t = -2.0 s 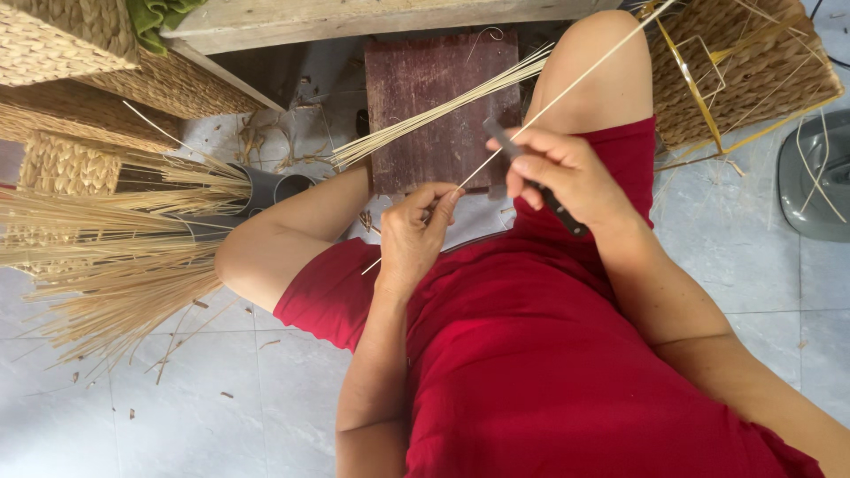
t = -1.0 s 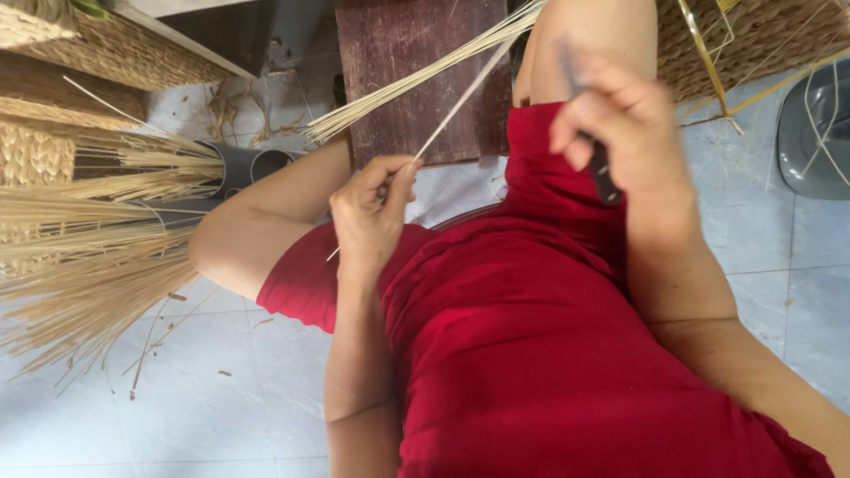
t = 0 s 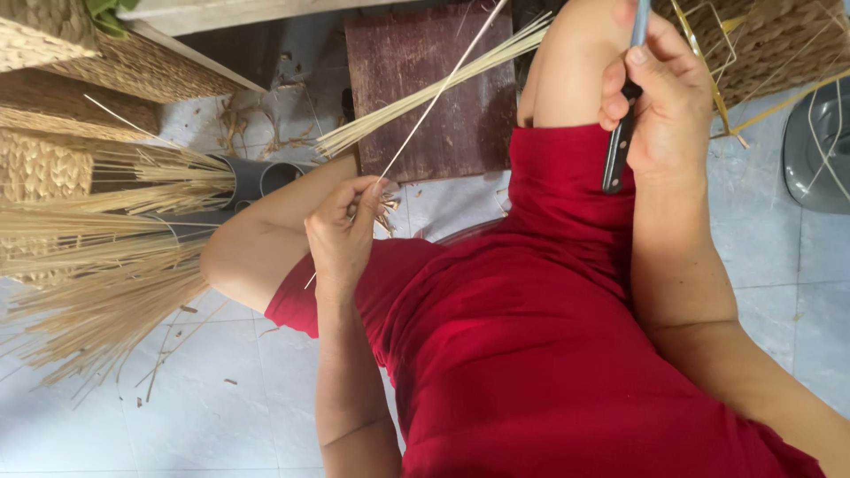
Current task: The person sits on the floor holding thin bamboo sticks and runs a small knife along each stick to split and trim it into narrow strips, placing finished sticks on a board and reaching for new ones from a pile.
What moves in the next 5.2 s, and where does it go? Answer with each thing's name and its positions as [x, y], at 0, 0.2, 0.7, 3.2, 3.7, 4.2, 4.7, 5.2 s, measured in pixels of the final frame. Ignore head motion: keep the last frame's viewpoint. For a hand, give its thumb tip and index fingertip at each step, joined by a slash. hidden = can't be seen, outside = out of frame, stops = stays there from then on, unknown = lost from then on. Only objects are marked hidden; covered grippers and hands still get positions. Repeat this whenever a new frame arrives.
small black-handled knife: [627, 96] [600, 72] [593, 93] [644, 85] [644, 85] [624, 74] [619, 68] [617, 69]
thin bamboo stick: [409, 137] [419, 84] outside outside stops
left hand: [378, 183]/[379, 176] [383, 115]/[386, 104] outside unknown
right hand: [633, 50]/[617, 26] [604, 38]/[586, 24] [599, 71]/[577, 55] [659, 62]/[639, 45] [662, 63]/[641, 46] [646, 22]/[631, 41] [634, 32]/[609, 28] [633, 33]/[608, 28]

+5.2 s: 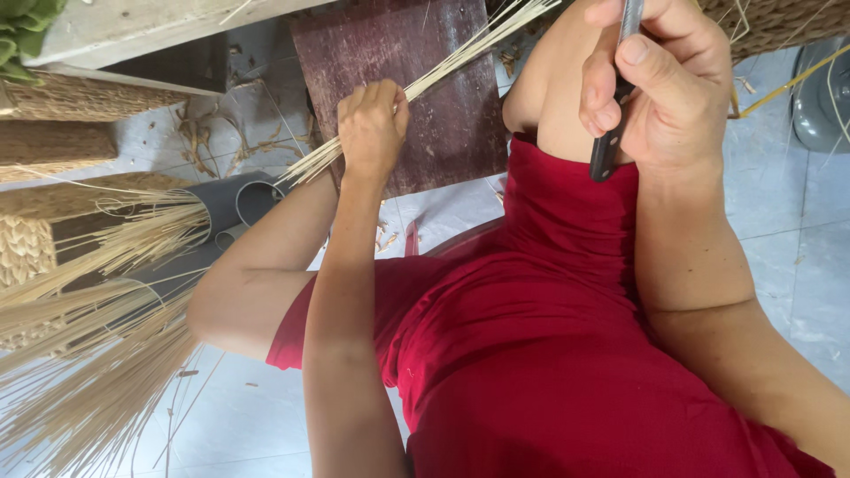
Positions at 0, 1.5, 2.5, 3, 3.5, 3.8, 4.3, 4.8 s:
small black-handled knife: [619, 82] [572, 154] [496, 243] [551, 211] [599, 172] [625, 170] [510, 247] [542, 219]
thin bamboo stick: hidden [467, 180] [456, 216] [462, 217] [452, 223] [418, 233] [463, 226] [464, 221]
left hand: [403, 97]/[397, 96] [417, 225]/[414, 221] [430, 253]/[425, 245] [417, 262]/[412, 260] [405, 269]/[397, 268] [399, 263]/[394, 263] [434, 258]/[430, 255] [418, 264]/[413, 262]
right hand: [637, 40]/[605, 30] [560, 131]/[533, 107] [478, 235]/[444, 210] [536, 192]/[504, 163] [595, 148]/[572, 110] [627, 138]/[596, 106] [496, 231]/[459, 210] [529, 198]/[496, 181]

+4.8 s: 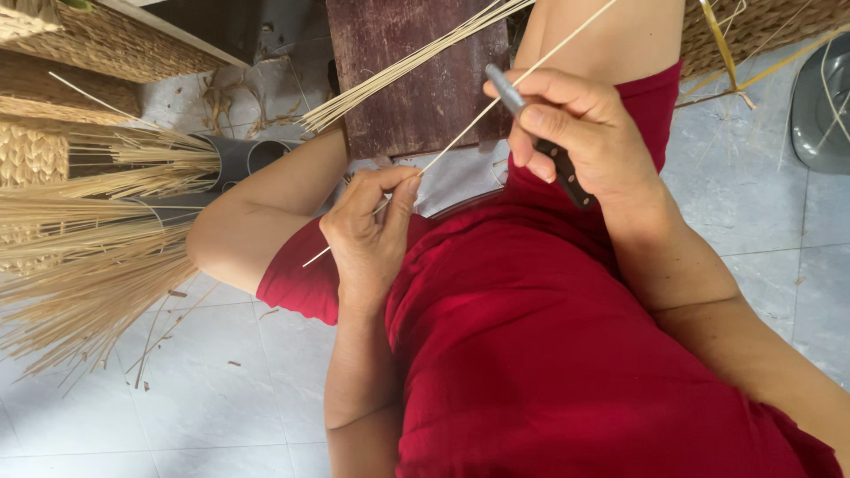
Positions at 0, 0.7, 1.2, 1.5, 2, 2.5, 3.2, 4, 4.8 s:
small black-handled knife: [538, 137] [636, 79] [488, 175] [518, 156] [556, 122] [596, 96] [491, 171] [597, 94] [477, 217]
thin bamboo stick: [462, 134] [430, 137] [453, 141] [457, 140] [462, 129] [447, 142] [441, 142] [441, 142] [291, 122]
left hand: [414, 178]/[409, 173] [375, 190]/[370, 186] [425, 170]/[421, 162] [420, 175]/[415, 170] [404, 182]/[398, 177] [392, 187]/[386, 182] [407, 176]/[402, 171] [390, 184]/[385, 182] [330, 127]/[333, 125]
right hand: [527, 111]/[496, 96] [645, 29]/[624, 16] [477, 158]/[445, 133] [503, 132]/[471, 119] [545, 93]/[518, 75] [594, 64]/[570, 37] [484, 156]/[451, 123] [595, 59]/[574, 38] [472, 201]/[430, 185]

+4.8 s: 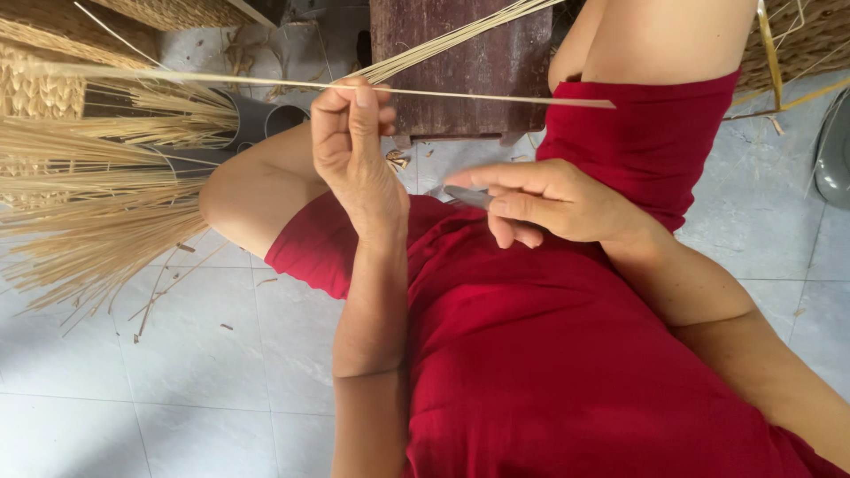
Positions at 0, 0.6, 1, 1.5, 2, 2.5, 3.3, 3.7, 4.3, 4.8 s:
small black-handled knife: [502, 208] [568, 138] [570, 139] [538, 163] [576, 141] [679, 100] [515, 176] [590, 130] [719, 93] [632, 114]
thin bamboo stick: [325, 86] [539, 93] [526, 112] [510, 124] [512, 128] [504, 124] [504, 131] [504, 130] [448, 134] [459, 129]
left hand: [365, 96]/[368, 94] [468, 160]/[473, 149] [475, 152]/[484, 140] [465, 165]/[474, 158] [446, 179]/[452, 171] [393, 193]/[400, 186] [466, 173]/[474, 167] [438, 183]/[444, 178] [395, 186]/[401, 181] [397, 188]/[402, 182]
right hand: [500, 191]/[458, 169] [557, 110]/[526, 81] [564, 114]/[528, 85] [525, 141]/[491, 127] [568, 113]/[538, 96] [699, 45]/[673, 36] [510, 159]/[480, 142] [580, 101]/[553, 85] [750, 16]/[733, 36] [629, 84]/outside

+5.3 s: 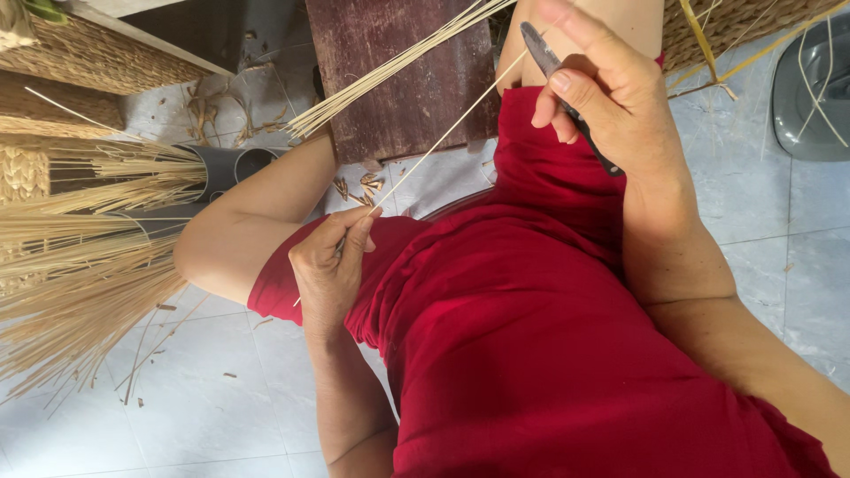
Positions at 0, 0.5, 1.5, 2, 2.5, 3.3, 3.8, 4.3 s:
small black-handled knife: [571, 101] [603, 74] [504, 154] [592, 88] [448, 184] [648, 41] outside outside
thin bamboo stick: [418, 162] [406, 166] [441, 145] [398, 165] [435, 143] [346, 117] hidden hidden
left hand: [369, 216]/[373, 208] [363, 217]/[366, 211] [399, 199]/[403, 193] [353, 219]/[359, 212] [395, 205]/[401, 198] [315, 178]/[317, 163] unknown
right hand: [558, 77]/[552, 16] [594, 44]/[585, 16] [488, 134]/[458, 115] [588, 42]/[568, 14] [449, 175]/[417, 156] outside outside outside

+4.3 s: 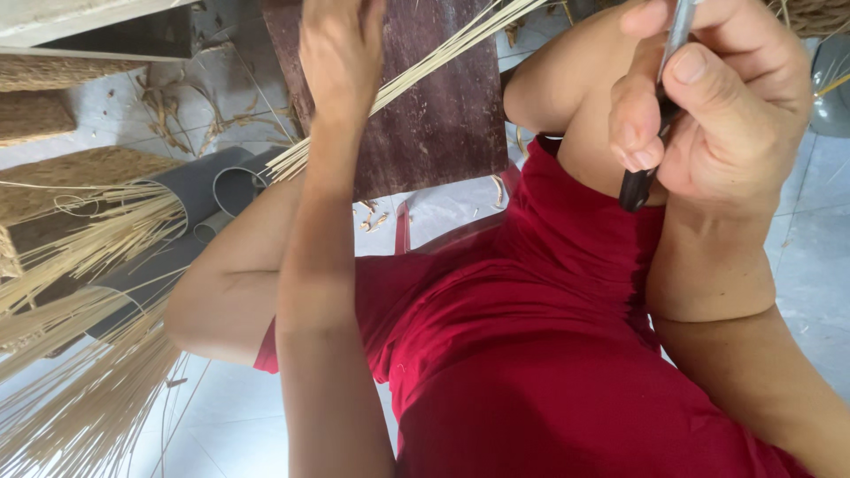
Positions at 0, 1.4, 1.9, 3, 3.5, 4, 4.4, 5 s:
small black-handled knife: [664, 101] [609, 110] [607, 111] [553, 152] [522, 184] [572, 154] [581, 145] [634, 117]
thin bamboo stick: hidden [413, 83] [418, 84] [397, 120] [453, 159] [456, 166] [443, 180] [419, 162]
left hand: [383, 22]/[375, 23] [392, 88]/[393, 82] [386, 108]/[384, 102] [392, 140]/[393, 128] [423, 199]/[422, 188] [381, 240]/[377, 233] [358, 259]/[355, 254] [322, 262]/[318, 259]
right hand: [697, 54]/[644, 40] [614, 54]/[573, 44] [618, 52]/[577, 42] [535, 121]/[508, 96] [503, 164]/[463, 137] [563, 126]/[526, 94] [582, 114]/[547, 72] [658, 51]/[634, 30]

